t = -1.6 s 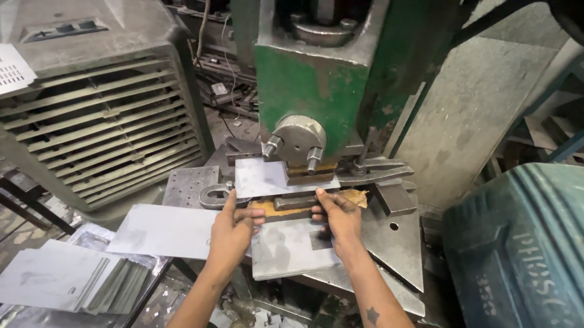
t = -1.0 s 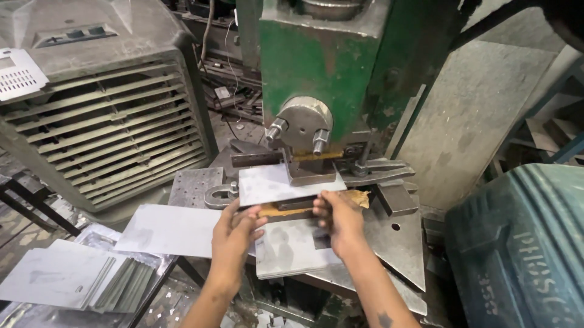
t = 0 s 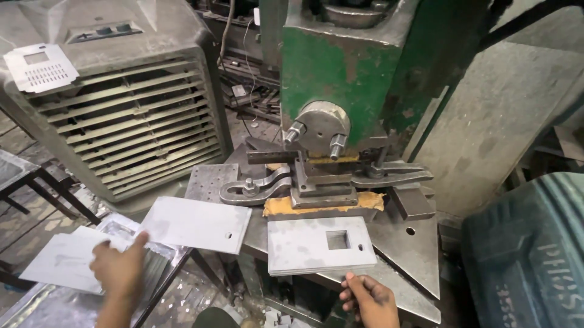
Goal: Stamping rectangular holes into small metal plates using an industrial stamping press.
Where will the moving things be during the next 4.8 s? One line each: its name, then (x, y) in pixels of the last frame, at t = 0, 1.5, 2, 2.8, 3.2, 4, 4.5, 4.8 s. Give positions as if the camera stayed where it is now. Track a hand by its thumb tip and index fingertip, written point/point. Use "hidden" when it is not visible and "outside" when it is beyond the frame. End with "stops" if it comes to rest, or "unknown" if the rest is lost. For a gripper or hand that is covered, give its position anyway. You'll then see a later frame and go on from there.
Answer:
grey metal plate: (195, 224) (267, 212) (298, 177) (300, 178) (300, 177) (304, 174) (309, 207) (316, 238)
left hand: (143, 234)/(114, 241) (199, 225)/(205, 224) (256, 204)/(252, 193) (265, 218)/(247, 193) (265, 219)/(247, 193) (261, 204)/(253, 189) (258, 232)/(259, 231) (258, 263)/(257, 261)
right hand: (349, 275)/(344, 287) (316, 256)/(312, 250) (333, 192)/(333, 197) (335, 193)/(335, 198) (335, 192)/(335, 199) (340, 190)/(339, 198) (340, 223)/(336, 231) (334, 261)/(331, 268)

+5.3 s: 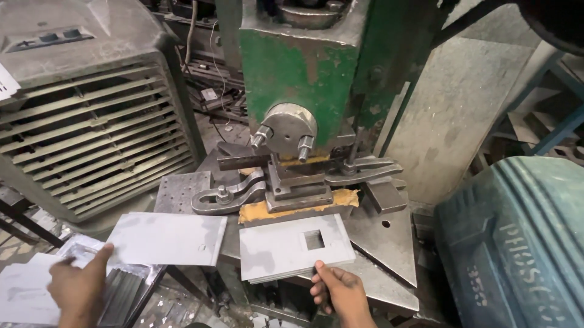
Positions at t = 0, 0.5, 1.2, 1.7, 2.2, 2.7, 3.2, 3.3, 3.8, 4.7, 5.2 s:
grey metal plate: (167, 239) (157, 241) (147, 242) (144, 240) (136, 243) (216, 228) (262, 210) (254, 206) (257, 191) (273, 183) (273, 183)
left hand: (110, 247)/(76, 260) (86, 258)/(94, 264) (84, 262)/(90, 262) (75, 253)/(81, 261) (63, 255)/(72, 265) (149, 240)/(160, 239) (199, 216)/(206, 215) (198, 218)/(205, 216) (211, 208)/(213, 204) (228, 199)/(228, 198) (228, 203)/(223, 196)
right hand: (319, 264)/(317, 282) (361, 227)/(351, 238) (435, 131)/(424, 142) (435, 144)/(427, 152) (463, 169)/(453, 175) (469, 195)/(459, 199) (500, 212)/(487, 214) (521, 218)/(504, 220) (473, 243)/(458, 241) (313, 196)/(313, 201) (313, 194)/(313, 199)

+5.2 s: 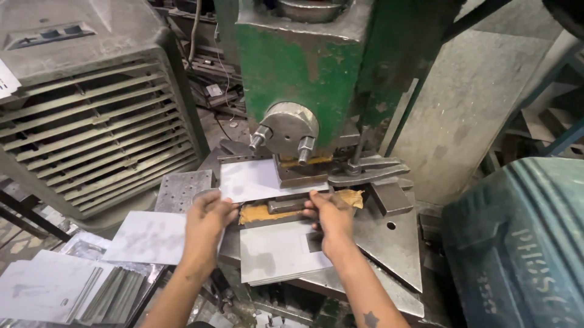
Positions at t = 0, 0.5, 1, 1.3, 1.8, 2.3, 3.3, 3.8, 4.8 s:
grey metal plate: (273, 180) (276, 178) (278, 178) (278, 177) (290, 236) (295, 246) (292, 250) stops
grey metal plate: (160, 238) (160, 238) (160, 238) (160, 238) (160, 238) (160, 238) (159, 241) (157, 238) (263, 213)
left hand: (227, 201)/(223, 193) (239, 215)/(226, 192) (242, 214)/(226, 190) (229, 192)/(228, 189) (229, 266)/(233, 264) (247, 277)/(239, 266) (104, 246)/(106, 254) (76, 245)/(79, 247) (206, 223)/(212, 216)
right hand: (314, 192)/(314, 197) (318, 191)/(321, 196) (320, 189)/(321, 194) (319, 194)/(321, 200) (323, 248)/(318, 250) (349, 243)/(351, 245) (346, 248)/(354, 233) (351, 247)/(358, 231) (301, 241)/(297, 236)

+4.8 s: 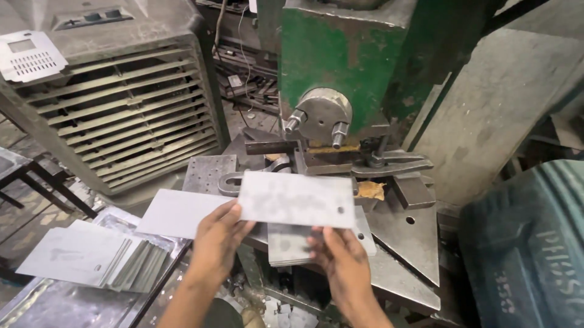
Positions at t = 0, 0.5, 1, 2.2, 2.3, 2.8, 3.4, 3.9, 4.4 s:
grey metal plate: (297, 200) (300, 167) (306, 169) (307, 169) (307, 165) (319, 203) (321, 236) stops
grey metal plate: (187, 215) (187, 215) (187, 215) (187, 215) (187, 215) (187, 215) (198, 219) (161, 222) (175, 220)
left hand: (236, 207)/(240, 201) (252, 201)/(248, 186) (258, 210)/(254, 184) (264, 196)/(254, 182) (264, 187)/(257, 178) (262, 222)/(262, 219) (150, 224)/(145, 234) (102, 222)/(115, 228) (113, 231)/(125, 238)
right hand: (326, 231)/(322, 226) (331, 185)/(330, 193) (336, 186)/(334, 194) (337, 185)/(334, 193) (337, 183)/(334, 191) (334, 223)/(334, 229) (341, 251)/(338, 270) (339, 258)/(331, 273) (336, 263)/(328, 275)

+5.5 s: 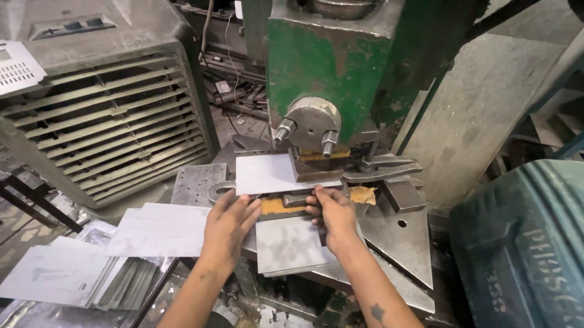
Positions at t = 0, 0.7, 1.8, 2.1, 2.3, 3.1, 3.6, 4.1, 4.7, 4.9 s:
grey metal plate: (287, 173) (296, 171) (298, 170) (296, 170) (300, 173) (310, 241) stops
grey metal plate: (164, 232) (164, 232) (164, 232) (164, 232) (164, 232) (165, 230) (185, 218) (294, 187) (282, 173) (285, 172)
left hand: (241, 197)/(242, 192) (255, 210)/(242, 186) (254, 207)/(241, 187) (251, 190)/(246, 182) (250, 192)/(249, 191) (111, 247)/(107, 250) (113, 220)/(123, 225) (236, 205)/(241, 200) (251, 210)/(232, 187) (251, 212)/(228, 188)
right hand: (320, 189)/(316, 195) (327, 185)/(323, 195) (328, 185)/(323, 194) (327, 184)/(323, 195) (328, 191)/(325, 197) (328, 255)/(330, 283) (321, 262)/(316, 279) (323, 206)/(318, 210) (311, 188)/(310, 197) (312, 188)/(313, 196)

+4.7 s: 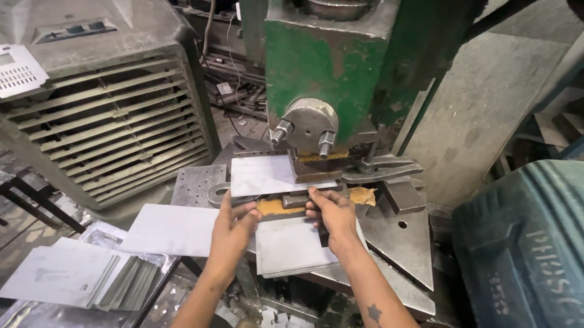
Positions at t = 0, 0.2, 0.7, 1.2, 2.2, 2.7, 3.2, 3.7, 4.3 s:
grey metal plate: (284, 175) (287, 174) (290, 175) (294, 174) (297, 173) (297, 174) (298, 170) (303, 191) (313, 240)
left hand: (253, 212)/(234, 189) (252, 214)/(230, 190) (251, 208)/(238, 191) (256, 206)/(244, 191) (259, 208)/(242, 190) (259, 209)/(243, 190) (260, 205)/(244, 187) (232, 217)/(227, 203) (117, 242)/(125, 248)
right hand: (313, 189)/(312, 199) (314, 190)/(315, 198) (315, 189)/(315, 193) (321, 187)/(321, 194) (322, 187)/(324, 198) (322, 187)/(324, 197) (323, 185)/(325, 198) (335, 203)/(333, 204) (340, 259)/(338, 275)

